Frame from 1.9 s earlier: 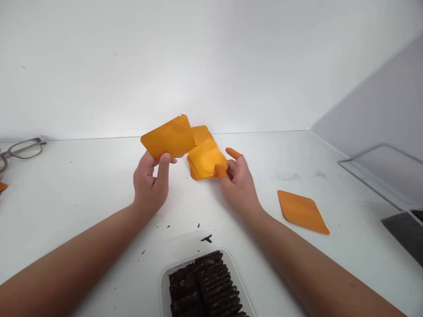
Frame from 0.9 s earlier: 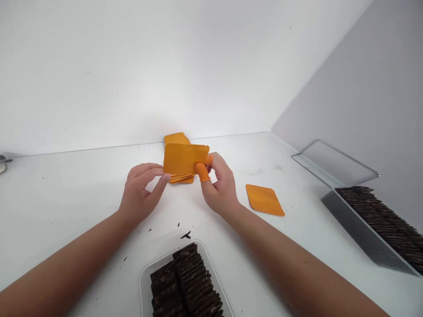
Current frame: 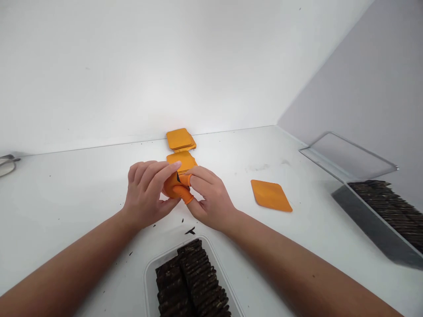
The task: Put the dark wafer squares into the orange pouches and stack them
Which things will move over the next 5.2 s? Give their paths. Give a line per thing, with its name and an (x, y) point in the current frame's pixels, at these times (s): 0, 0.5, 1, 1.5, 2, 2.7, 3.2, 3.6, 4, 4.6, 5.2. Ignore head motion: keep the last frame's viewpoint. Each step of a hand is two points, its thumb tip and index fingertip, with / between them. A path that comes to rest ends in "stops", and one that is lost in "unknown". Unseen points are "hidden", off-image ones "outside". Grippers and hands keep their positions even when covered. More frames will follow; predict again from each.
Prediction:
orange pouch: (172, 186) (172, 197) (167, 189) (165, 196) (165, 187) (167, 192) (165, 188) (160, 182) (168, 185) (151, 180) (157, 186)
left hand: (179, 184)/(180, 163) (183, 197)/(186, 178) (180, 195)/(177, 174) (179, 197)/(181, 174) (172, 192)/(177, 167) (169, 200)/(182, 186) (164, 197)/(176, 181) (160, 191)/(169, 176) (169, 193)/(174, 176) (156, 182)/(160, 175) (164, 187)/(166, 174)
right hand: (180, 186)/(180, 190) (172, 193)/(197, 201) (167, 210)/(175, 191) (167, 222)/(166, 187) (170, 204)/(173, 186) (165, 217)/(178, 199) (174, 209)/(178, 197) (189, 201)/(172, 189) (173, 205)/(174, 196) (188, 191)/(165, 181) (177, 211)/(161, 185)

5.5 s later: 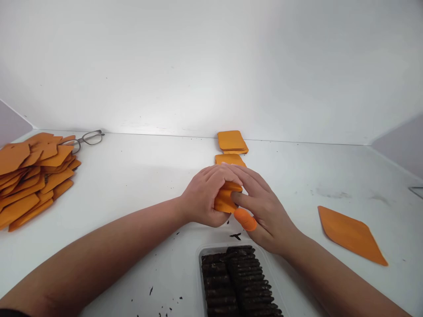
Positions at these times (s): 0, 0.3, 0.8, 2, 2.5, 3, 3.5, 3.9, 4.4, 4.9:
orange pouch: (226, 198) (218, 187) (218, 183) (229, 189) (237, 204) (225, 187) (232, 202) (225, 190) (216, 180) (215, 176)
left hand: (228, 203)/(239, 188) (221, 193)/(229, 181) (241, 192)/(235, 174) (267, 202)/(257, 194) (282, 227)/(263, 215) (262, 200)/(254, 191) (273, 227)/(249, 213) (255, 203)/(246, 178) (228, 188)/(221, 161) (220, 183)/(219, 159)
right hand: (236, 212)/(225, 205) (245, 210)/(223, 188) (265, 212)/(234, 181) (255, 220)/(251, 178) (262, 236)/(250, 185) (266, 224)/(244, 176) (269, 242)/(242, 192) (273, 231)/(241, 187) (291, 229)/(245, 198) (217, 265)/(230, 269)

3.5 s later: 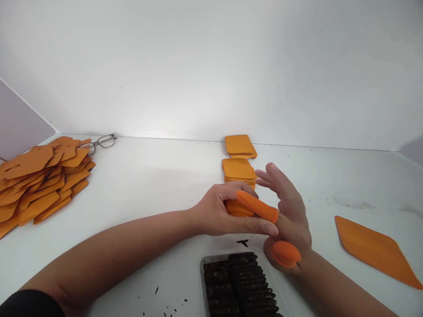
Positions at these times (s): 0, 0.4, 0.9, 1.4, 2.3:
orange pouch: (238, 207) (230, 195) (222, 185) (221, 181) (226, 187)
left hand: (280, 235)/(256, 220) (262, 209)/(252, 183) (234, 193)/(227, 166) (226, 188)/(225, 164) (230, 193)/(234, 171)
right hand: (276, 250)/(247, 197) (280, 239)/(246, 192) (298, 237)/(251, 203) (222, 271)/(236, 276) (253, 292)/(250, 301)

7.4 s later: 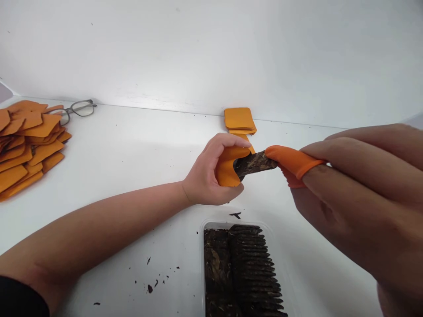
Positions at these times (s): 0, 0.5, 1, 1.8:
orange pouch: (229, 166) (229, 167) (229, 166) (221, 157)
dark wafer square: (253, 164) (243, 168) (244, 166) (228, 155)
left hand: (236, 178)/(248, 148) (238, 179)/(250, 150) (237, 178)/(249, 150) (243, 171)/(234, 131)
right hand: (280, 173)/(298, 187) (268, 171)/(287, 195) (264, 174)/(277, 184) (257, 177)/(247, 175)

